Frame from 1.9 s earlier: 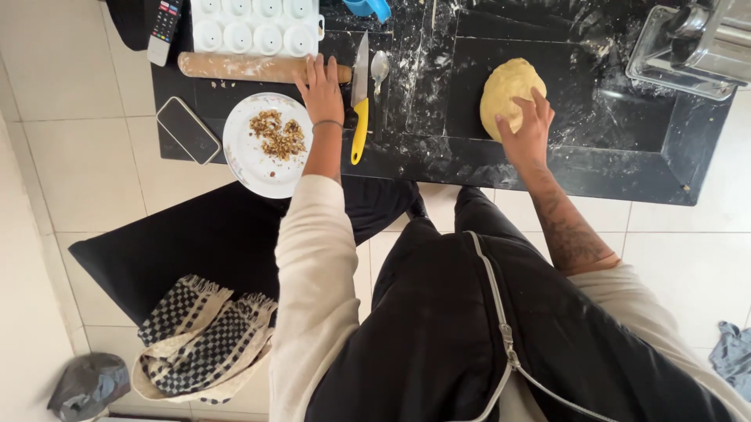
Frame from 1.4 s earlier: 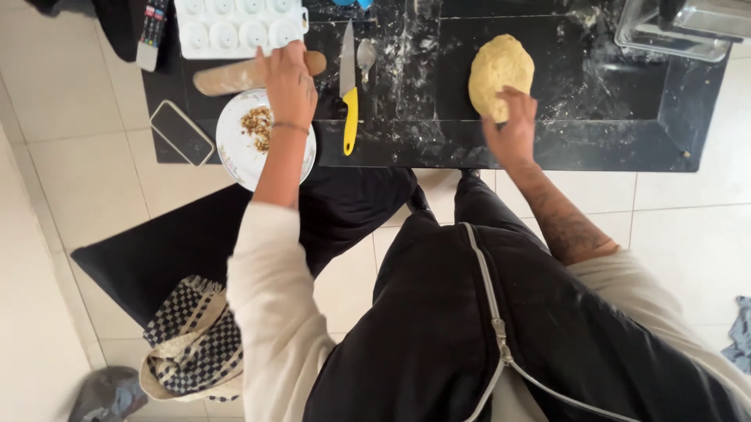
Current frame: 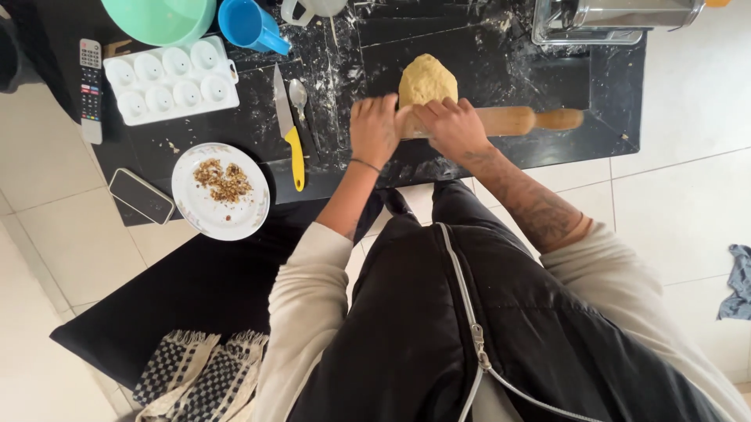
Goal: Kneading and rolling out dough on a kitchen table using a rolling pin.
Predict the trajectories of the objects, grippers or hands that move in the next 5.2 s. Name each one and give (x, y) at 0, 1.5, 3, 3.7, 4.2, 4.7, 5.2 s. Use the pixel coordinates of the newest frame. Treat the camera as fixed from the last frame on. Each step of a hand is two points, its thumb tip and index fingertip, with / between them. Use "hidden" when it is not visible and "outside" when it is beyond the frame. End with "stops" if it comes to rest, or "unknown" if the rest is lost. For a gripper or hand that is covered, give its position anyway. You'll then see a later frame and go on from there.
wooden rolling pin: (475, 121) (429, 100) (420, 81) (433, 130) (507, 55) (482, 61) (486, 68)
yellow dough: (427, 91) (427, 91) (427, 91) (427, 91) (416, 94) (415, 84) (408, 119)
left hand: (412, 107)/(392, 93) (376, 55)/(354, 35) (356, 25)/(348, 41) (379, 100)/(363, 71) (420, 78)/(396, 41) (424, 75)/(405, 34) (403, 93)/(405, 85)
right hand: (436, 132)/(422, 112) (465, 68)/(482, 51) (472, 17)/(478, 32) (447, 150)/(474, 121) (508, 117)/(538, 109) (495, 112)/(529, 100) (492, 123)/(524, 113)

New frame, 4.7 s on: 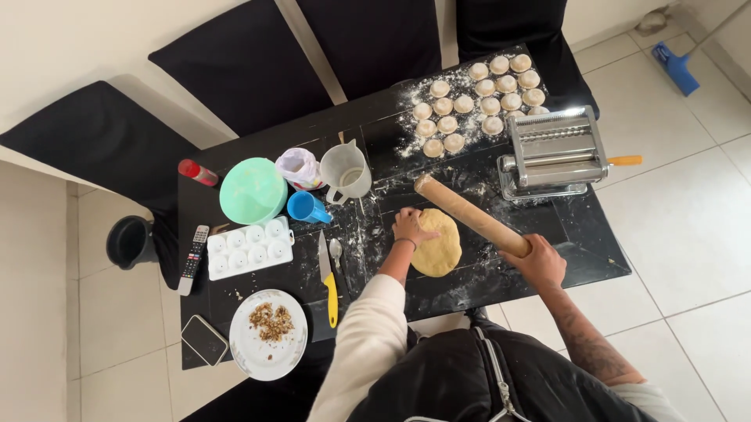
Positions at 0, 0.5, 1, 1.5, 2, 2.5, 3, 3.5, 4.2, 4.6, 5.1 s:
wooden rolling pin: (476, 219) (483, 223) (483, 220) (446, 262) (446, 275) (445, 255) (448, 249) (452, 277) (453, 279) (452, 264) (451, 262)
yellow dough: (433, 241) (432, 264) (446, 270) (436, 245) stops
left hand: (440, 236)/(421, 211) (425, 250)/(426, 243) (440, 272)/(420, 266) (389, 260)/(374, 250) (398, 263)/(396, 254) (391, 230)/(391, 233) (401, 230)/(395, 219) (406, 275)/(400, 261) (406, 273)/(406, 269) (404, 248)/(406, 242) (404, 247)/(403, 247)
right hand: (499, 253)/(524, 242) (500, 262)/(524, 252) (501, 268)/(524, 260) (481, 282)/(493, 262) (501, 262)/(499, 250) (506, 233)/(504, 229) (507, 233)/(505, 221) (512, 279)/(510, 274) (511, 272)/(510, 263) (514, 254)/(509, 230) (496, 256)/(508, 261)

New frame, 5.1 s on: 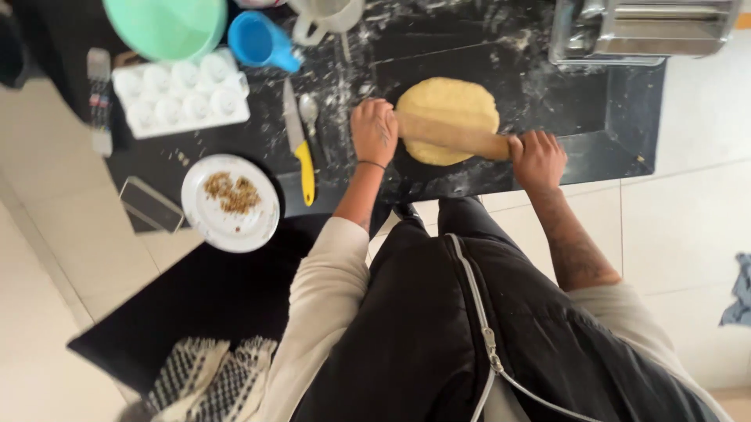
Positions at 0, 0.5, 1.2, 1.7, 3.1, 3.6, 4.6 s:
wooden rolling pin: (449, 136) (367, 116) (270, 148) (259, 151) (249, 138) stops
yellow dough: (447, 121) (447, 121) (447, 121) (402, 150) (407, 149) (402, 151) (416, 149)
left hand: (390, 109)/(388, 109) (359, 127)/(330, 110) (298, 134)/(257, 135) (273, 139)/(259, 155) (389, 102)/(373, 87) (398, 88)/(391, 79) (400, 82)/(381, 53)
right hand: (511, 135)/(523, 143) (442, 129)/(451, 148) (331, 164)/(342, 158) (375, 156)/(378, 154) (423, 109)/(423, 90) (401, 109)/(399, 103) (395, 109)/(402, 97)

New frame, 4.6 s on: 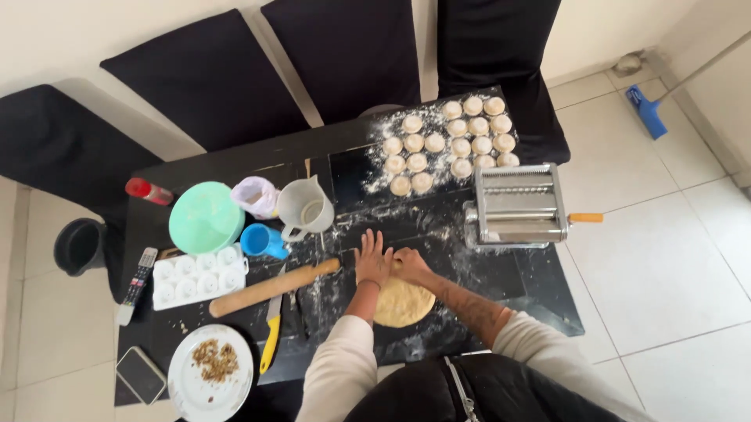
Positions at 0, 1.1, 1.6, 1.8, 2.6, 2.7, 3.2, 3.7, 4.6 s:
yellow dough: (401, 295) (408, 277) (408, 292) (405, 288) (404, 288) (403, 286) (406, 293) (407, 309) (410, 287)
left hand: (390, 248)/(377, 229) (385, 252)/(385, 250) (389, 247)/(384, 238) (384, 242)/(378, 233) (392, 250)/(384, 237) (391, 256)/(386, 258) (387, 266)/(383, 261) (385, 260)/(377, 247) (396, 266)/(394, 270)
right hand: (387, 268)/(393, 259) (394, 262)/(395, 260) (389, 255)/(390, 244) (390, 248)/(392, 235) (392, 256)/(396, 254) (391, 262)/(395, 264) (385, 268)/(391, 268) (389, 264)/(394, 245) (395, 276)/(398, 276)

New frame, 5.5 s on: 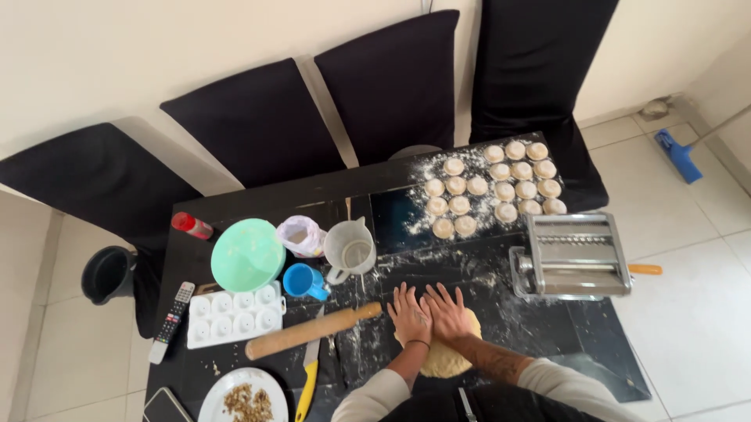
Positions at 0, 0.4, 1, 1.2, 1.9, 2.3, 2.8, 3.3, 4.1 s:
yellow dough: (442, 341) (437, 335) (434, 323) (433, 326) (433, 324) (433, 325) (434, 327) (433, 326) (433, 356)
left hand: (423, 299)/(414, 289) (418, 283)/(398, 268) (430, 295)/(422, 298) (432, 301)/(426, 307) (435, 306)/(432, 305) (435, 308)/(432, 306) (436, 310)/(433, 306) (430, 298)/(425, 297) (435, 308)/(422, 292)
right hand: (427, 315)/(425, 295) (421, 293)/(424, 274) (433, 307)/(434, 308) (431, 314)/(435, 316) (437, 320)/(435, 312) (438, 320)/(436, 313) (439, 321)/(437, 314) (440, 320)/(437, 316) (440, 326)/(435, 301)

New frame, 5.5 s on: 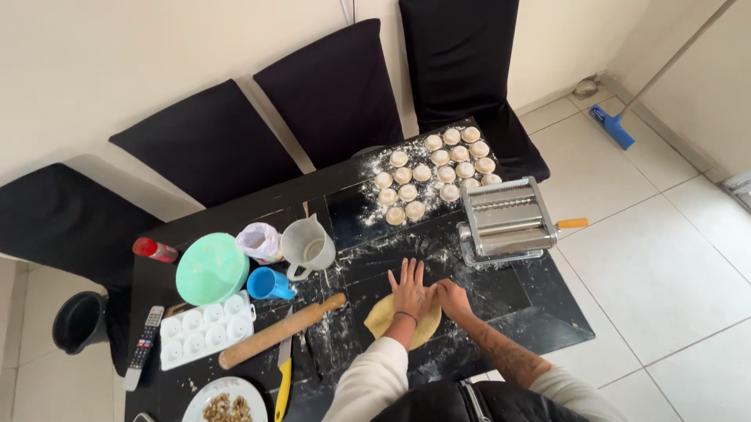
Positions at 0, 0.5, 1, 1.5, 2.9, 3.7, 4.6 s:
yellow dough: (402, 319) (407, 315) (402, 308) (398, 304) (410, 307) (405, 316) (419, 297)
left hand: (436, 283)/(420, 261) (427, 283)/(416, 254) (428, 273)/(427, 267) (441, 276)/(431, 283) (451, 286)/(443, 290) (459, 318)/(450, 290) (469, 281)/(460, 259)
right hand: (438, 285)/(438, 284) (423, 285)/(427, 282) (420, 284)/(422, 278) (437, 292)/(436, 291) (451, 296)/(451, 290) (470, 297)/(465, 290) (467, 277)/(466, 275)

